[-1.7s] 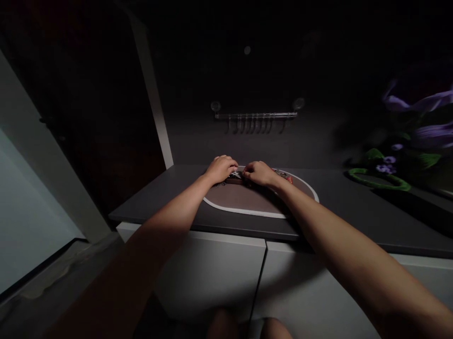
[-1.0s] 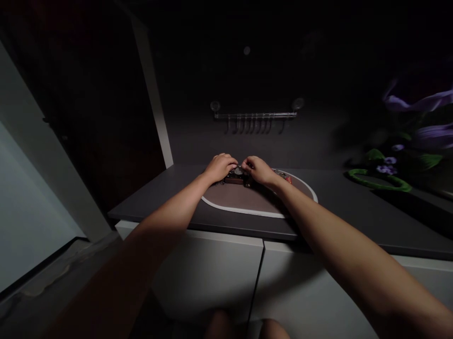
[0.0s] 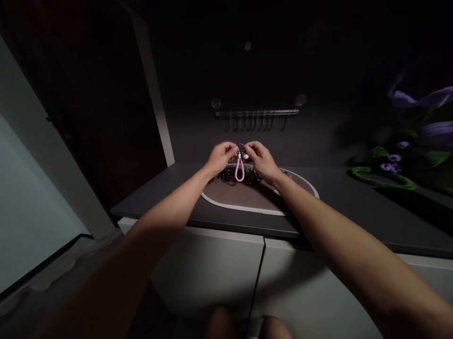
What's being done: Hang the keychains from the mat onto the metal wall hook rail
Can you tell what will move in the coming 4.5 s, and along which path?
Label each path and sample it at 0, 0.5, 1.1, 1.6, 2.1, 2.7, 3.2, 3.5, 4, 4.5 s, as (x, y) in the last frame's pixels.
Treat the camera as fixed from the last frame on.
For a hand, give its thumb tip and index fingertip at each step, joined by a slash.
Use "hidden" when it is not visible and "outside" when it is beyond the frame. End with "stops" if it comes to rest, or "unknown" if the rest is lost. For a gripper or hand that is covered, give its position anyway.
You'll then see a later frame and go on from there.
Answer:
pink loop keychain: (241, 164) (232, 160) (230, 155) (226, 135) (226, 133) (225, 138) (228, 137) stops
left hand: (241, 147)/(238, 151) (237, 145)/(236, 148) (232, 142)/(234, 144) (210, 140)/(215, 145) (212, 142)/(214, 146) (213, 142)/(215, 147) (217, 143)/(218, 149) (222, 143)/(224, 146) (250, 159)/(250, 160) (256, 178)/(247, 181)
right hand: (245, 146)/(244, 149) (241, 151)/(240, 150) (239, 141)/(242, 144) (236, 125)/(236, 126) (234, 124)/(232, 126) (234, 128)/(233, 131) (233, 132)/(233, 135) (244, 130)/(243, 132) (260, 149)/(258, 146) (261, 162)/(257, 161)

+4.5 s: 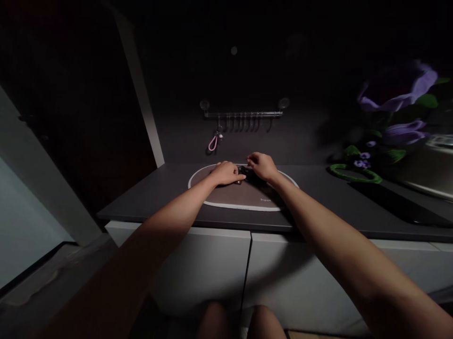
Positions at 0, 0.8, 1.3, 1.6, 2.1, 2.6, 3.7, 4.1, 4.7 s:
brown leather strap keychain: (239, 176) (234, 170) (231, 162) (229, 157) (228, 150) (229, 152) (241, 161) (236, 159) (229, 151)
left hand: (244, 177)/(236, 179) (233, 163)/(231, 164) (224, 148)/(223, 148) (221, 143)/(219, 143) (215, 139)/(220, 138) (216, 141)/(217, 140) (243, 156)/(243, 156) (237, 150)/(238, 150) (232, 144)/(233, 144)
right hand: (249, 161)/(246, 160) (248, 161)/(244, 160) (246, 161)/(243, 161) (244, 162)/(241, 160) (238, 157)/(234, 154) (238, 156)/(239, 157) (244, 148)/(244, 152) (242, 152)/(241, 152) (235, 142)/(238, 145)

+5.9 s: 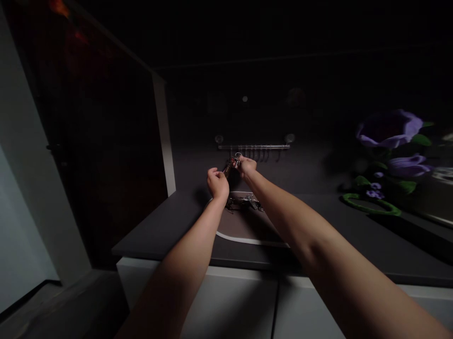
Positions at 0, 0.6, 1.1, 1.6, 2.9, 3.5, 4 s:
small key ring with dark key: hidden hidden hidden hidden (248, 198) (246, 191) (245, 187)
left hand: (220, 174)/(217, 169) (219, 174)/(217, 169) (223, 175)/(221, 171) (235, 179)/(233, 174) (238, 190)/(240, 188) (243, 185)/(246, 186) (244, 182)/(245, 183)
right hand: (239, 156)/(238, 158) (242, 160)/(241, 160) (243, 167)/(244, 165) unknown

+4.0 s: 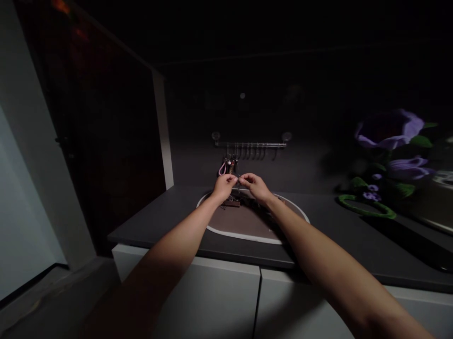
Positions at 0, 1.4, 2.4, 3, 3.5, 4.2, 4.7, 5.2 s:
small key ring with dark key: (239, 184) (238, 162) stops
key ring with silver keys: hidden hidden hidden (242, 196) (242, 196) (242, 195) (239, 189) (238, 179)
left hand: (237, 179)/(238, 180) (225, 174)/(227, 177) (226, 175)/(229, 178) (229, 179)/(232, 181) (231, 182)/(233, 183) (233, 185)/(235, 183) (237, 183)/(238, 183) (234, 175)/(236, 176)
right hand: (239, 179)/(241, 179) (239, 155)/(239, 155) (240, 161)/(243, 158) (242, 189)/(240, 189) (247, 196)/(245, 196) (246, 186)/(243, 187) (242, 181)/(239, 180) (237, 176)/(238, 175)

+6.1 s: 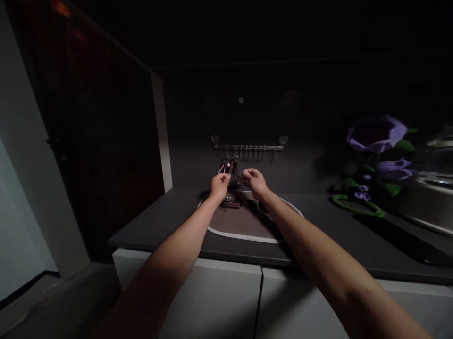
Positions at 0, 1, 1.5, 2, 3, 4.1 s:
key ring with silver keys: (243, 179) (240, 164) stops
left hand: (229, 176)/(232, 177) (226, 176)/(229, 177) (225, 177)/(227, 178) (226, 178)/(229, 179) (233, 186)/(235, 185) (235, 187)/(238, 188)
right hand: (243, 172)/(245, 173) (241, 159)/(241, 157) (242, 162)/(240, 160) (243, 164)/(242, 164) (240, 202)/(238, 201) (241, 194)/(241, 195)

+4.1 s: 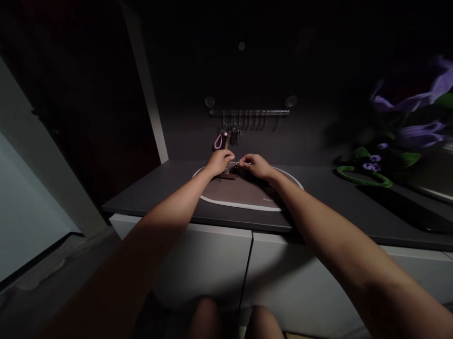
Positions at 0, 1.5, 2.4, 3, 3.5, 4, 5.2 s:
key ring with black key: (238, 168) (241, 154) (244, 140) (245, 132) stops
left hand: (233, 157)/(236, 158) (238, 150)/(240, 149) (232, 151)/(236, 150) (231, 151)/(235, 151) (230, 152)/(234, 152) (230, 152)/(233, 152) (237, 168)/(237, 171)
right hand: (239, 164)/(239, 165) (243, 147)/(245, 150) unknown

